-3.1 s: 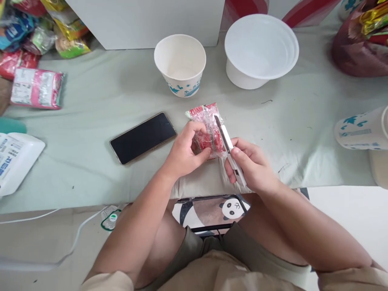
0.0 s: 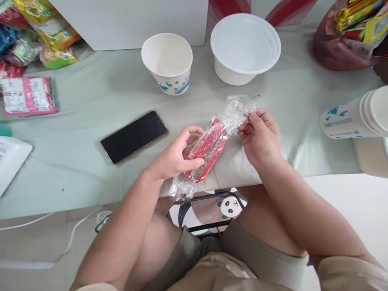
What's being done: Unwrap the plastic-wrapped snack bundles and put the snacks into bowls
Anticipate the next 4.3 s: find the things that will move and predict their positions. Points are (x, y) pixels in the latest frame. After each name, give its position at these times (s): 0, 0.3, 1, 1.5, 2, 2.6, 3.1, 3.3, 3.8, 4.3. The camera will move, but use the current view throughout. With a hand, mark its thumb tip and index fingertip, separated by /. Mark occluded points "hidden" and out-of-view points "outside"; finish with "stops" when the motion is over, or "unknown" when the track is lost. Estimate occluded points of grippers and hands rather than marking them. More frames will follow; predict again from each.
bunch of red and green snack bars: (206, 151) (202, 138) (204, 141) (207, 146) (213, 147) (223, 141) (224, 142) (232, 136) outside (232, 73)
clear plastic wrap: (217, 137) (205, 125) (210, 130) (219, 142) (216, 146) (201, 149) (185, 143) (176, 135) (174, 131) (176, 131)
white plastic bowl: (245, 48) (245, 48) (245, 48) (245, 48) (245, 48) (245, 48) (245, 48) (245, 48) (245, 48) (232, 67)
left hand: (205, 164)/(204, 139) (201, 146)/(196, 133) (203, 143)/(192, 128) (204, 148)/(194, 150) (189, 134)/(181, 139) (195, 132)/(189, 137) (179, 130)/(172, 140) (158, 124)/(152, 135) (155, 122)/(151, 131) (156, 123)/(153, 130)
right hand: (247, 110)/(249, 117) (232, 123)/(234, 122) (228, 126)/(229, 138) (229, 126)/(240, 132) (251, 132)/(247, 129) (213, 150)/(222, 126) (211, 143)/(226, 115) (220, 137)/(234, 109) (260, 19)/outside (231, 83)/(228, 47)

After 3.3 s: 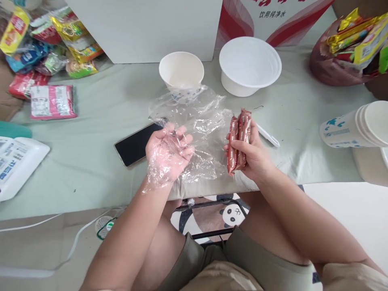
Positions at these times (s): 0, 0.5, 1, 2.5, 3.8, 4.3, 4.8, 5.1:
bunch of red and green snack bars: (239, 141) (301, 8) (238, 85) (237, 96) stops
clear plastic wrap: (189, 139) (187, 136) (189, 136) (213, 147) (199, 159) (203, 148) (207, 140) (210, 143)
white plastic bowl: (250, 65) (250, 65) (239, 80) (239, 88) stops
left hand: (174, 129)/(166, 139) (171, 127)/(166, 135) (172, 128)/(167, 134) (178, 125)/(175, 135) (135, 134)/(150, 156) (154, 132)/(159, 136) (169, 140)/(162, 113) (173, 140)/(166, 116)
right hand: (229, 142)/(241, 117) (266, 43)/outside (238, 94)/(235, 63) (261, 116)/(256, 129) (249, 137)/(244, 138) (251, 141)/(259, 120) (259, 133)/(270, 119) (267, 128)/(276, 117)

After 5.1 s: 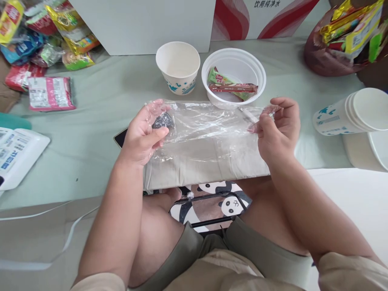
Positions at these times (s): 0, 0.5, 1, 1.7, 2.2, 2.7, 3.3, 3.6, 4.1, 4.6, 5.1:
clear plastic wrap: (206, 129) (205, 130) (204, 127) (211, 131) (203, 127) (197, 148) (201, 119) (204, 126) (198, 123) (204, 135) (197, 143)
left hand: (170, 126)/(163, 104) (169, 124)/(160, 103) (158, 114)/(154, 103) (172, 123)/(172, 122) (156, 110)/(149, 116) (178, 128)/(165, 123) (203, 135)/(201, 133) (195, 131)/(187, 124) (192, 143)/(193, 132) (184, 135)/(186, 130) (183, 125)/(179, 123)
right hand: (260, 114)/(268, 103) (248, 121)/(253, 105) (252, 119)/(253, 102) (257, 114)/(262, 101) (249, 126)/(262, 107) (214, 143)/(217, 116) (215, 129)/(224, 133) (223, 130)/(228, 124) (226, 137)/(226, 114) (224, 142)/(221, 133) (214, 145)/(218, 121)

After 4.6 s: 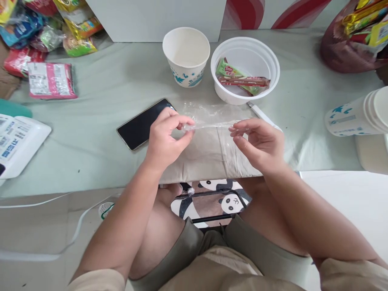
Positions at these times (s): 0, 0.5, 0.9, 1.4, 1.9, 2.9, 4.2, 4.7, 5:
clear plastic wrap: (211, 129) (204, 138) (211, 122) (215, 119) (214, 135) (206, 148) (214, 136) (200, 131) (199, 125)
left hand: (190, 129)/(192, 124) (191, 118)/(186, 116) (209, 133)/(202, 126) (201, 130)/(194, 125) (197, 135)/(190, 130) (199, 144)/(202, 112) (209, 146)/(207, 118) (197, 118)/(194, 130) (196, 128)/(193, 114)
right hand: (233, 137)/(230, 128) (222, 140)/(227, 116) (226, 130)/(228, 118) (226, 129)/(226, 127) (229, 130)/(228, 130) (211, 163)/(214, 156) (220, 121)/(221, 128) (204, 130)/(210, 116) (207, 124)/(210, 107)

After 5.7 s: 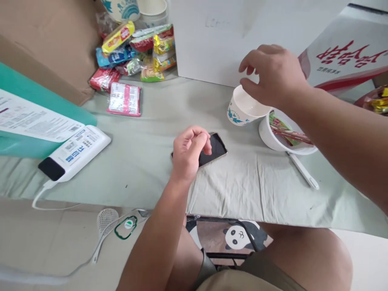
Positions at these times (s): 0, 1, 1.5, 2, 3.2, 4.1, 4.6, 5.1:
white utility knife: (303, 171) (303, 171) (301, 166) (280, 181) (266, 181) (289, 174) stops
green and pink snack packets: (124, 99) (215, 127) (249, 159) hidden (229, 138) (260, 169) (253, 169) (256, 180)
clear plastic wrap: (124, 99) (215, 127) (251, 160) hidden (230, 138) (261, 169) (258, 171) (262, 181)
left hand: (207, 132)/(208, 141) (175, 124)/(179, 133) (260, 166)/(235, 137) unknown
right hand: (243, 85)/(235, 80) (205, 137)/(205, 124) (294, 173)/(297, 168) (286, 188)/(288, 191) (267, 188)/(264, 187) (271, 175)/(266, 179) (272, 184)/(270, 177) (283, 175)/(277, 178)

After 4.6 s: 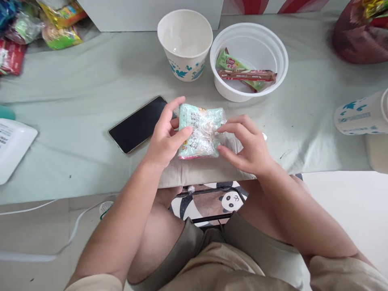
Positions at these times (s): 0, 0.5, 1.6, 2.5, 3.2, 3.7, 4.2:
green and pink snack packets: (200, 132) (204, 143) (192, 119) (193, 124) (203, 127) (213, 131) (314, 81)
clear plastic wrap: (204, 132) (210, 142) (184, 90) (207, 122) (202, 91) (204, 93) (195, 111)
left hand: (193, 130)/(187, 99) (201, 142)/(200, 109) (185, 121)/(185, 108) (190, 123)/(186, 110) (191, 123)/(192, 121) (184, 119)/(192, 126) (150, 113)/(165, 119)
right hand: (219, 143)/(216, 135) (229, 129)/(227, 135) (226, 146)/(221, 152) (234, 133)/(237, 139) (225, 133)/(223, 126) (219, 130)/(210, 125) (312, 104)/(299, 89)

